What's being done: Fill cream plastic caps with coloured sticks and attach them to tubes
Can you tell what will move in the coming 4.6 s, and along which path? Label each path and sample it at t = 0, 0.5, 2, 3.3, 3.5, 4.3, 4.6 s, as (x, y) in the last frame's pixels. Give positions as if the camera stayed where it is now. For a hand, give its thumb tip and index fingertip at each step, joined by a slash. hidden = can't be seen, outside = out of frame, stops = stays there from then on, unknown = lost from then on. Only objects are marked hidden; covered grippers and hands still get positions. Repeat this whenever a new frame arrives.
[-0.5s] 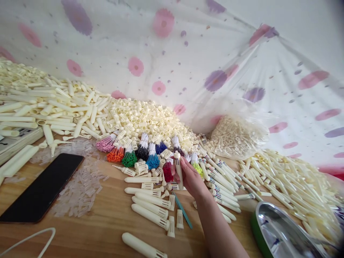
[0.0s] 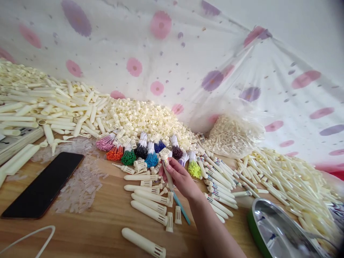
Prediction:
assembled cream multicolour pen: (168, 171) (146, 192) (207, 167) hidden hidden hidden hidden
cream tube with slotted cap: (140, 178) hidden (144, 178) (84, 160) (89, 159) (104, 169) (112, 182)
pink-tipped refill stick: hidden hidden hidden hidden hidden (136, 148) (145, 159)
right hand: (166, 165)/(163, 167) (139, 199)/(138, 193) (200, 164)/(203, 159) (109, 144)/(105, 142) (106, 145)/(105, 145) (148, 138)/(151, 135) (156, 161)/(156, 158)

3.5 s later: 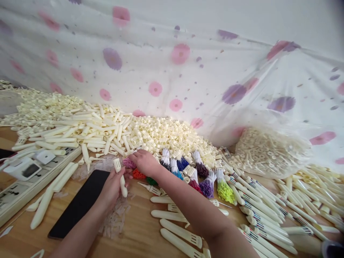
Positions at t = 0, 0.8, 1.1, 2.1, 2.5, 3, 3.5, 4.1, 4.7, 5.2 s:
cream tube with slotted cap: (121, 178) (136, 190) (145, 206) (146, 206) (146, 204) (146, 202) (151, 201) (151, 204) (149, 210) (154, 207)
pink-tipped refill stick: hidden (166, 169) (182, 183) (165, 208) (160, 205) (157, 201) (160, 192) (161, 193) (152, 214) hidden
left hand: (130, 168)/(127, 169) (141, 188)/(143, 184) (151, 207)/(151, 202) (149, 206)/(147, 204) (149, 206)/(146, 202) (152, 204)/(146, 199) (159, 204)/(156, 203) (158, 209)/(157, 204) (154, 210)/(150, 209) (152, 208)/(153, 203)
right hand: (132, 162)/(131, 162) (178, 158)/(180, 155) (193, 186)/(196, 184) (175, 217)/(167, 214) (172, 211)/(165, 210) (165, 207)/(157, 208) (160, 188)/(163, 192) (164, 192)/(160, 198) (181, 186)/(189, 199) (217, 232)/(213, 227)

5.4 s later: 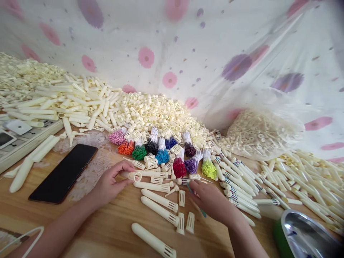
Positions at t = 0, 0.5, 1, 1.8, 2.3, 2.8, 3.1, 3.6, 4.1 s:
cream tube with slotted cap: (133, 176) (134, 168) (137, 172) (138, 173) (139, 176) stops
teal metal tweezers: (197, 200) (163, 168) (157, 176) (158, 172) (158, 173) (156, 178) stops
left hand: (132, 178)/(132, 173) (136, 168)/(135, 166) (137, 171)/(142, 167) (137, 177)/(139, 172) (140, 178)/(141, 173) (139, 177)/(135, 174) (140, 179)/(138, 174) stops
right hand: (193, 192)/(191, 195) (165, 172)/(163, 168) (158, 176)/(162, 182) (159, 170)/(160, 176) (163, 171)/(161, 179) (161, 177)/(162, 182) (159, 180)/(161, 186) stops

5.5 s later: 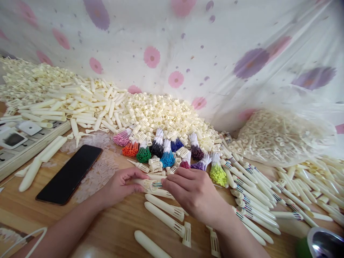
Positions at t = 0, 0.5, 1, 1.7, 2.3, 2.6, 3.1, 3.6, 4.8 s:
cream tube with slotted cap: (142, 183) (141, 181) (139, 177) (112, 155) (118, 164) (120, 165) (122, 164) (120, 163) (136, 171)
teal metal tweezers: (162, 186) (161, 183) (166, 183) (139, 193) (134, 204) stops
orange-tipped refill stick: hidden hidden hidden hidden hidden hidden hidden (125, 153) (160, 158)
left hand: (144, 188)/(147, 180) (145, 185)/(144, 178) (142, 179)/(138, 173) (120, 153)/(111, 152) (125, 152)/(122, 155) (125, 152)/(125, 155) (123, 153)/(127, 152) (126, 150)/(125, 154) (137, 174)/(136, 169)
right hand: (165, 187)/(168, 192) (166, 183)/(166, 188) (159, 189)/(155, 182) (134, 196)/(140, 192) (134, 147)/(133, 148) (132, 149)/(134, 150) (130, 148)/(131, 150) (125, 162)/(126, 163) (173, 155)/(177, 156)

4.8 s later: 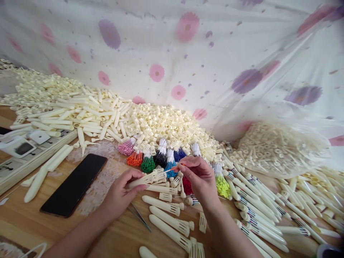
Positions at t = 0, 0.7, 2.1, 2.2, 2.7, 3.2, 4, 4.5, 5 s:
cream tube with slotted cap: (142, 181) (141, 181) (141, 178) (141, 177) (143, 183) (146, 187) (144, 186) (144, 185) (134, 173)
orange-tipped refill stick: (168, 170) (166, 171) (155, 175) (155, 175) (155, 181) (160, 186) (157, 184) (153, 183) (143, 166)
left hand: (143, 185)/(143, 180) (144, 185)/(142, 180) (141, 179)/(142, 176) (141, 179)/(142, 177) (143, 184)/(145, 182) (146, 189)/(147, 186) (145, 188)/(145, 185) (145, 186)/(143, 184) (138, 174)/(135, 173)
right hand: (180, 167)/(185, 168) (176, 168)/(180, 168) (157, 178)/(155, 177) (157, 178)/(155, 177) (155, 183)/(156, 185) (159, 188)/(157, 190) (156, 185)/(156, 188) (153, 189)/(155, 186) (159, 174)/(157, 171)

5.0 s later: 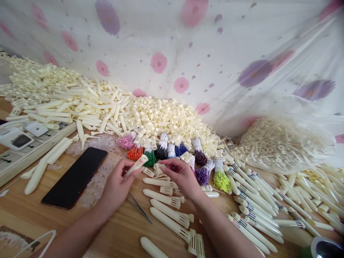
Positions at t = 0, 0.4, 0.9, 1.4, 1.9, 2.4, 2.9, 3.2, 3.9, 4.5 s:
cream tube with slotted cap: (135, 167) (133, 173) (136, 173) (141, 169) (145, 178) (144, 177) (145, 177) (144, 178) (145, 177) (147, 176)
green-tipped refill stick: hidden hidden (147, 152) (174, 157) (173, 165) (172, 164) (171, 165) (171, 165) (166, 166) (162, 167)
left hand: (139, 168)/(136, 167) (139, 161)/(135, 166) (142, 160)/(138, 163) (146, 169)/(146, 170) (148, 178)/(152, 174) (148, 177)/(153, 173) (149, 178)/(153, 174) (148, 178)/(152, 174) stops
right hand: (160, 169)/(158, 165) (151, 157)/(145, 156) (146, 161)/(148, 163) (188, 151)/(190, 149) (186, 161)/(189, 161) (183, 161)/(186, 161) (184, 161)/(187, 160) (184, 161)/(186, 161) (175, 162)/(177, 161) (166, 166)/(165, 169)

